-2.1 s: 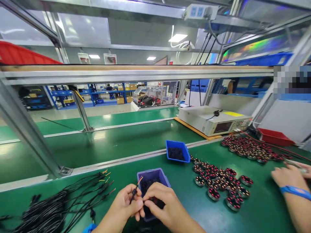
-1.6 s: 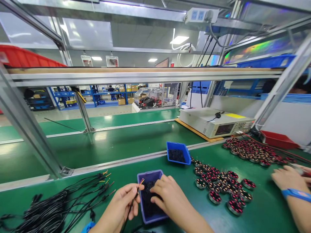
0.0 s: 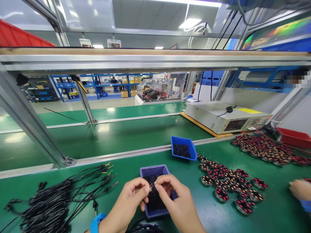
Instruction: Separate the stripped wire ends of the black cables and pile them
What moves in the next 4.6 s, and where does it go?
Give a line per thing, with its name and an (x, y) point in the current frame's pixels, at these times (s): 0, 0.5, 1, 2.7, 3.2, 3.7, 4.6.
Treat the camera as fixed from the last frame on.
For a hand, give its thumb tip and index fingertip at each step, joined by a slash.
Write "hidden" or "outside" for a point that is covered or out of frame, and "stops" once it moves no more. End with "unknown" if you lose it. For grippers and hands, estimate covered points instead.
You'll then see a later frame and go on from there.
bundle of black cables: (145, 227) (145, 227) (145, 227) (140, 231) hidden hidden (120, 139)
purple bin of black sleeves: (156, 190) (156, 190) (156, 190) (156, 190) (156, 190) (156, 190) (155, 184)
left hand: (153, 184)/(151, 192) (153, 185)/(150, 194) (155, 186)/(151, 195) (119, 226)/(132, 205) unknown
right hand: (158, 183)/(156, 187) (159, 180)/(158, 182) (157, 181)/(155, 185) (161, 205)/(158, 211) (171, 196)/(169, 202) (178, 197)/(177, 205) (165, 183)/(163, 183)

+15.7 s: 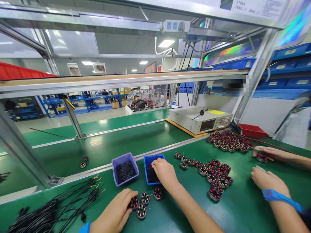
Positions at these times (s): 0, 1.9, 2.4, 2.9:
round copper-wound stator: (133, 203) outside outside hidden
left hand: (127, 210)/(138, 197) outside/(134, 232) outside (133, 229)/(144, 216)

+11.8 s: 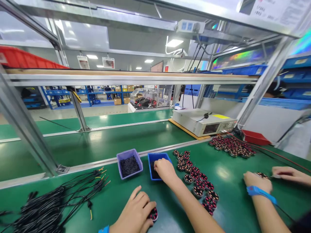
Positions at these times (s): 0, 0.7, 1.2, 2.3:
round copper-wound stator: (153, 214) (143, 227) stops
left hand: (152, 218)/(157, 203) outside/(144, 219) outside/(145, 217) outside/(145, 216)
right hand: (152, 165)/(153, 162) (155, 160)/(155, 161) (147, 203)/(148, 205) (147, 205)/(146, 207)

